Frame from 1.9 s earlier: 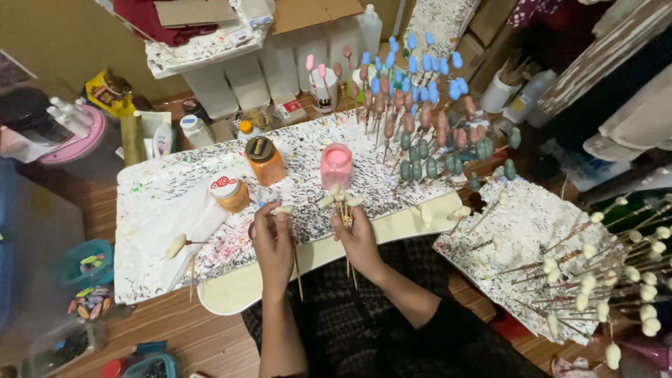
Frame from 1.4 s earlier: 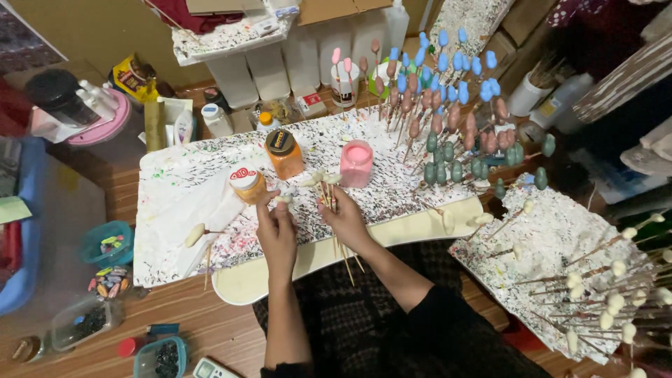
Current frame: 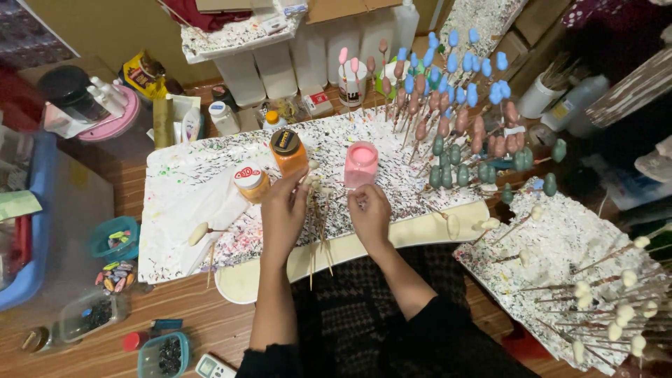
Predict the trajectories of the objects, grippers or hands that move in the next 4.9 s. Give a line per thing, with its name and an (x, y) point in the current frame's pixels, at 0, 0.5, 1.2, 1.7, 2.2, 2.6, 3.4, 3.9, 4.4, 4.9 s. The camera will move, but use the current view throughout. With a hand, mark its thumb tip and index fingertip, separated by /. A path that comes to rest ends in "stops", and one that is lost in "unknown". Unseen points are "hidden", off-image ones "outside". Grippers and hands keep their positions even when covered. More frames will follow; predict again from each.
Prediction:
oval bead on a wooden skewer: (312, 166) (364, 141) hidden hidden (367, 143) (363, 142) (362, 131) (362, 141) (363, 142) (361, 132)
left hand: (306, 186)/(305, 167) (344, 153)/(345, 147) (364, 143)/(364, 142) (349, 149)/(348, 147) (350, 165)/(351, 157) (347, 171)/(351, 160) (351, 161)/(349, 155) (353, 170)/(348, 166) (351, 170)/(348, 167) (352, 164)/(349, 158)
right hand: (351, 194)/(356, 195) (360, 183)/(387, 155) (356, 178)/(382, 148) stops

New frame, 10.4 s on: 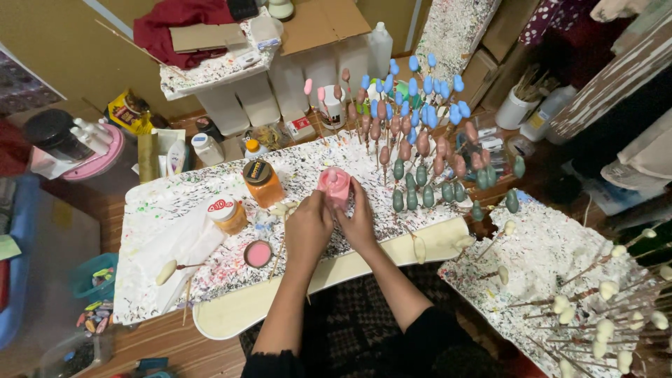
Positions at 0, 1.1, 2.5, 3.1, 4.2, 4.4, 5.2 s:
oval bead on a wooden skewer: (333, 176) (323, 167) (322, 167) (325, 168) (330, 174) (335, 172) (335, 177)
left hand: (324, 203)/(323, 201) (318, 201)/(316, 197) (316, 203)/(316, 195) (317, 204)/(317, 191) (320, 207)/(320, 196) (319, 206)/(321, 187) (329, 212)/(326, 203)

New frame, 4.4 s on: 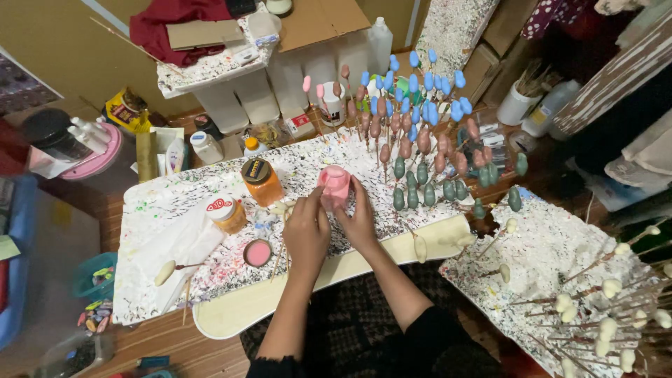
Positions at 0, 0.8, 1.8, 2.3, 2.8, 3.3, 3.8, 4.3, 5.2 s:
oval bead on a wooden skewer: (334, 172) (334, 177) (327, 179) (295, 197) (252, 211) (235, 222) (270, 210) (288, 206) (291, 205)
long cream bead on a dark-stained stick: (165, 273) (165, 273) (165, 273) (165, 273) (165, 273) (171, 277) (180, 324) (224, 308) (227, 305)
left hand: (318, 206)/(320, 188) (328, 212)/(325, 203) (317, 216)/(319, 203) (289, 239)/(281, 235) (205, 275)/(175, 284) (193, 269)/(191, 266) (235, 261)/(235, 254) (267, 253)/(268, 246) (272, 251)/(273, 245)
right hand: (337, 206)/(354, 176) (336, 206)/(353, 177) (347, 208)/(352, 194) (294, 231)/(292, 225) (257, 247)/(253, 241) (246, 253)/(238, 253) (289, 238)/(281, 237) (306, 236)/(296, 234) (309, 236)/(301, 233)

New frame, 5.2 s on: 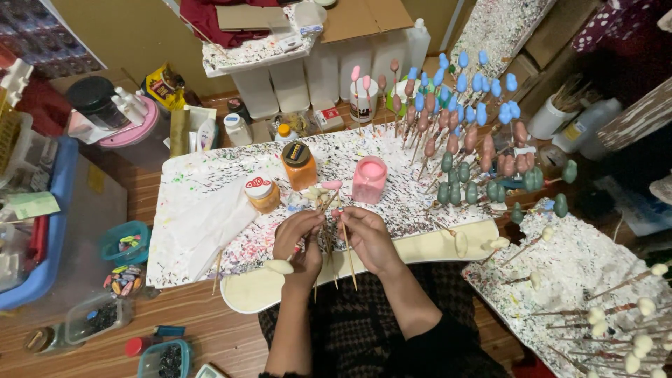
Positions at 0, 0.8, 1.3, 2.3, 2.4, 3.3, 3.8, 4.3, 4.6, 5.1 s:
oval bead on a wooden skewer: (332, 185) (336, 183) (356, 185) (349, 202) (349, 200) (346, 199) (348, 194) (355, 183) (345, 177) (337, 142)
long cream bead on a dark-stained stick: (278, 267) (275, 267) (259, 259) (260, 232) (261, 217) (284, 198) (293, 197) (291, 191) stops
left hand: (316, 223)/(319, 218) (316, 223)/(318, 219) (303, 217)/(304, 213) (290, 210)/(293, 207) (287, 212)/(291, 206) (296, 217)/(299, 210) (300, 210)/(294, 212) (347, 211)/(346, 202) (344, 202)/(342, 195) (347, 164)/(342, 155)
right hand: (346, 216)/(338, 213) (349, 213)/(338, 213) (351, 206)/(351, 200) (348, 210)/(349, 200) (346, 210)/(348, 200) (342, 209)/(346, 201) (345, 206)/(349, 198) (351, 201)/(355, 194) (366, 196)/(389, 164) (362, 187)/(385, 156)

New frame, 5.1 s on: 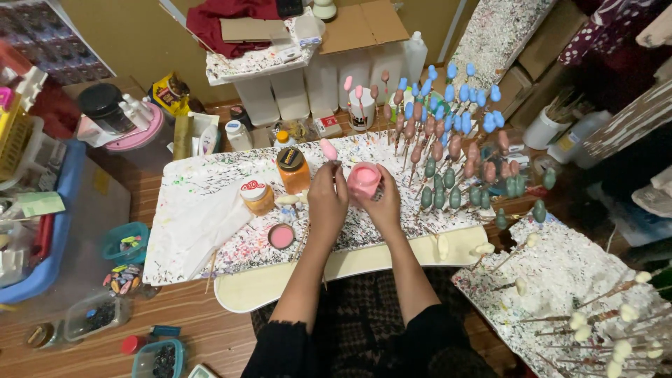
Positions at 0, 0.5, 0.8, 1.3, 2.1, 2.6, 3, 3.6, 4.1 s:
jar of pink paint: (364, 183) (374, 173) (373, 172) (374, 171) (374, 172) (374, 172) (375, 172) (369, 180) (360, 188)
oval bead on a wooden skewer: (329, 150) (322, 105) (333, 97) (336, 96) (342, 91) (339, 91) (342, 98) stops
left hand: (340, 171)/(335, 163) (339, 128)/(337, 125) (342, 121)/(342, 115) (343, 121)/(342, 119) (345, 118)/(345, 118) (344, 119)/(343, 117) (345, 128)/(343, 124) (346, 200)/(345, 189) (322, 220)/(315, 212)
right hand: (356, 194)/(379, 165) (362, 184)/(393, 161) (362, 184)/(390, 161) (361, 184)/(390, 161) (362, 184)/(391, 160) (361, 184)/(390, 161) (362, 185)/(390, 161) (362, 194)/(381, 172) (355, 202)/(370, 177)

